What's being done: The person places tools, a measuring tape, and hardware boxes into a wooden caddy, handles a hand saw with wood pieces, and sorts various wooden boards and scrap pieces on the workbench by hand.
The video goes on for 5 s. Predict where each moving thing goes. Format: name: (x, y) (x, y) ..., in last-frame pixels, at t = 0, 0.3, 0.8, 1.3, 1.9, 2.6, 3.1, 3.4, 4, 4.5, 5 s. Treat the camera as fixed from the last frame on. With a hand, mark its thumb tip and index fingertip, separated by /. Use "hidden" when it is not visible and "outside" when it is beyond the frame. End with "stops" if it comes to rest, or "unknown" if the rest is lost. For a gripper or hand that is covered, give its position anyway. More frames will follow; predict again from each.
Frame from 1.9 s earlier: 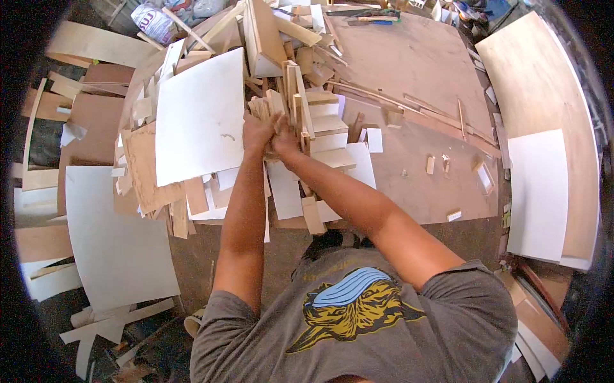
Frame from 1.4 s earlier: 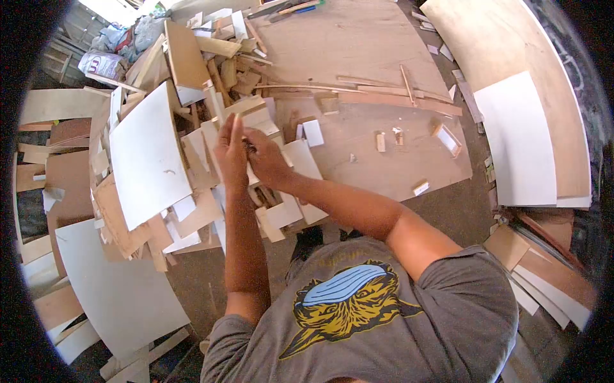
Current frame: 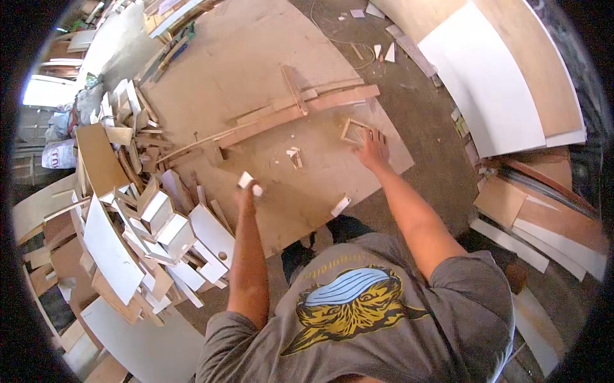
small shallow wooden tray: (357, 133) (360, 132) (278, 181) (217, 267) (161, 288) (129, 248) stops
white rectangular block: (247, 180) (284, 174) hidden hidden hidden hidden hidden hidden hidden hidden hidden
small pale wood block: (257, 191) (291, 183) hidden hidden hidden hidden hidden hidden hidden hidden hidden
small narrow white-faced block: (341, 206) (341, 206) (341, 206) (341, 206) (341, 206) (341, 206) (341, 206) (341, 206) (341, 206) (338, 211) (264, 166)
left hand: (254, 178)/(248, 179) (295, 176)/(290, 171) (266, 183)/(284, 175) (223, 265)/(222, 254) (163, 297)/(166, 286) (139, 268)/(141, 262) (140, 263)/(143, 253) (142, 274)/(144, 263) (269, 218)/(277, 212) (322, 201)/(327, 203) (243, 174)/(246, 174)
right hand: (357, 147)/(362, 129) (359, 147)/(363, 126) (285, 196)/(287, 170) (230, 272)/(220, 248) (167, 297)/(169, 283) (130, 258)/(137, 244) (134, 260)/(132, 243) (138, 276)/(132, 261) (269, 220)/(269, 207) (343, 208)/(338, 199) (266, 173)/(262, 158)

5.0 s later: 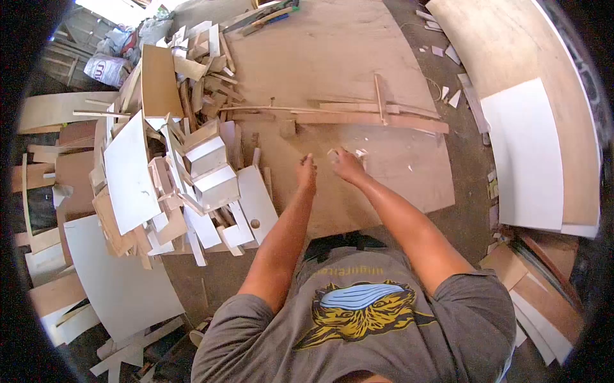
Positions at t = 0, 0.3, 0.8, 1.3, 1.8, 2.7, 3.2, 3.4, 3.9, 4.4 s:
bundle of long thin wood strips: (360, 116) (360, 116) (360, 116) (360, 120) (347, 120) (355, 115) (262, 179) (223, 212) (171, 245) (134, 223)
small narrow white-faced block: (334, 155) (290, 129) (300, 138) (327, 141) (347, 133) (350, 150) (259, 217) (218, 261) (175, 284) (129, 252)
square brown wood block: (287, 127) (288, 129) (289, 132) (321, 133) (338, 127) (340, 145) (233, 222) (198, 266) (162, 289) (120, 254)
short wooden stick: (381, 99) (381, 99) (381, 99) (391, 107) (388, 113) (361, 108) (255, 182) (211, 218) (163, 256) (120, 228)
left hand: (311, 154)/(310, 155) (280, 132)/(282, 136) (291, 130)/(291, 135) (317, 133)/(325, 134) (339, 124)/(345, 128) (339, 145)/(345, 144) (239, 225)/(240, 215) (201, 269)/(202, 260) (161, 289)/(166, 283) (118, 253)/(124, 251)
right hand: (333, 162)/(335, 147) (292, 137)/(292, 118) (292, 144)/(290, 130) (376, 110)/(383, 99) (374, 125)/(371, 102) (372, 134)/(371, 126) (252, 218)/(250, 217) (213, 246)/(213, 251) (167, 277)/(168, 276) (122, 247)/(125, 242)

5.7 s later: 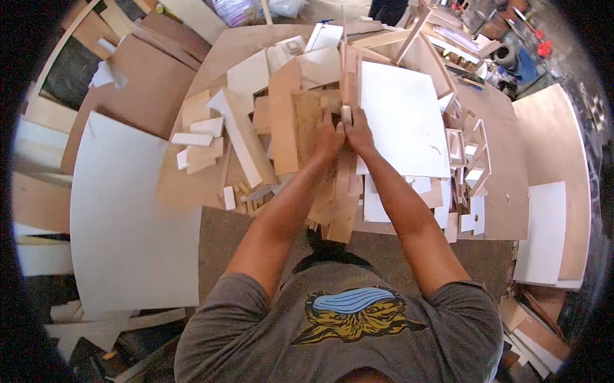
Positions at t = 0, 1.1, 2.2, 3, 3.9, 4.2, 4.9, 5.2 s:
narrow white-faced board stack: (192, 139) (192, 139) (196, 150) (192, 122) (191, 80) (231, 45) (287, 47) (296, 57)
short white rectangular board: (207, 126) (207, 126) (207, 126) (184, 150) (170, 101) (216, 66) (264, 56) (273, 53)
left hand: (341, 123)/(327, 108) (187, 184)/(193, 188) (180, 157)/(187, 160) (183, 144)/(189, 147) (170, 96)/(176, 97) (219, 64)/(225, 69) (269, 59)/(265, 59) (241, 76)/(231, 83)
right hand: (346, 116)/(355, 106) (199, 197)/(202, 173) (206, 162)/(210, 144) (197, 143)/(211, 117) (185, 109)/(207, 91) (221, 69)/(247, 57) (282, 62)/(299, 54) (244, 82)/(245, 68)

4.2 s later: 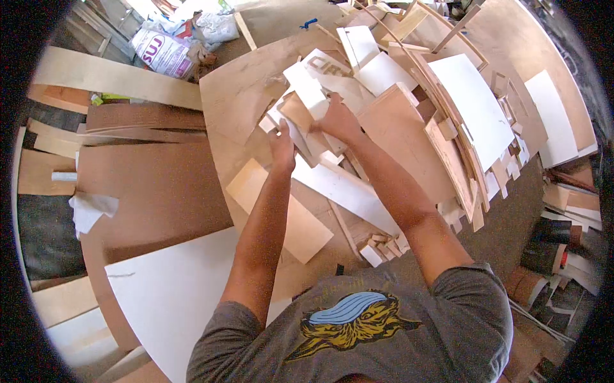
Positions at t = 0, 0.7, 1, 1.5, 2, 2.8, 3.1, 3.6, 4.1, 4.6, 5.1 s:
narrow white-faced board stack: (306, 91) (342, 70) (363, 79) stops
short white rectangular board: (296, 129) (330, 92) (345, 83) stops
white notched panel: (300, 120) (300, 120) (301, 121) (312, 115) (314, 106) (315, 125) (315, 125) (315, 125) (310, 126) (306, 104) (297, 114)
long white open box: (345, 191) (345, 191) (345, 191) (345, 191) (345, 191) (345, 190) (349, 163) (433, 104) (446, 103) stops
left hand: (282, 122)/(286, 126) (324, 91)/(312, 91) (279, 122)/(268, 136) (294, 123)/(297, 131) (287, 123)/(296, 131) (282, 165)/(287, 174) (263, 136)/(273, 130) (314, 154)/(313, 156) (309, 153)/(304, 154) (291, 141)/(296, 145) (243, 131)/(229, 128)
right hand: (311, 131)/(334, 100) (345, 88)/(359, 73) (311, 129)/(300, 112) (323, 122)/(315, 110) (320, 123)/(325, 108) (367, 191)/(368, 188) (380, 162)/(383, 154) (451, 91)/(456, 81) (414, 75)/(424, 60) (306, 152)/(301, 136) (277, 160)/(268, 144)

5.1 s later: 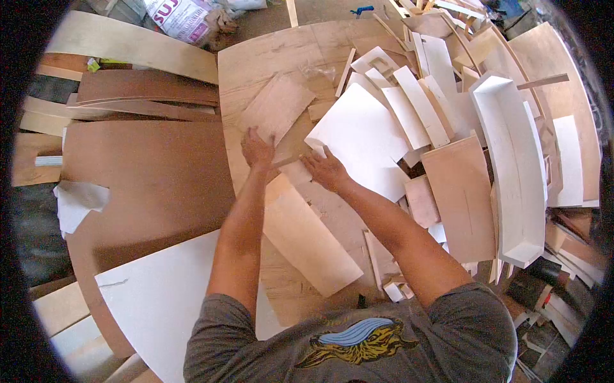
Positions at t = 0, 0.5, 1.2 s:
white notched panel: (359, 139) (373, 125) (373, 136)
thin brown plywood piece: (275, 108) (279, 112) (262, 142)
small narrow plywood offcut: (293, 170) (302, 154) (281, 128)
left hand: (273, 135)/(254, 128) (265, 128)/(243, 118) (246, 135)/(245, 138)
right hand: (313, 180)/(303, 157) (328, 148)/(316, 133) (301, 162)/(312, 128)

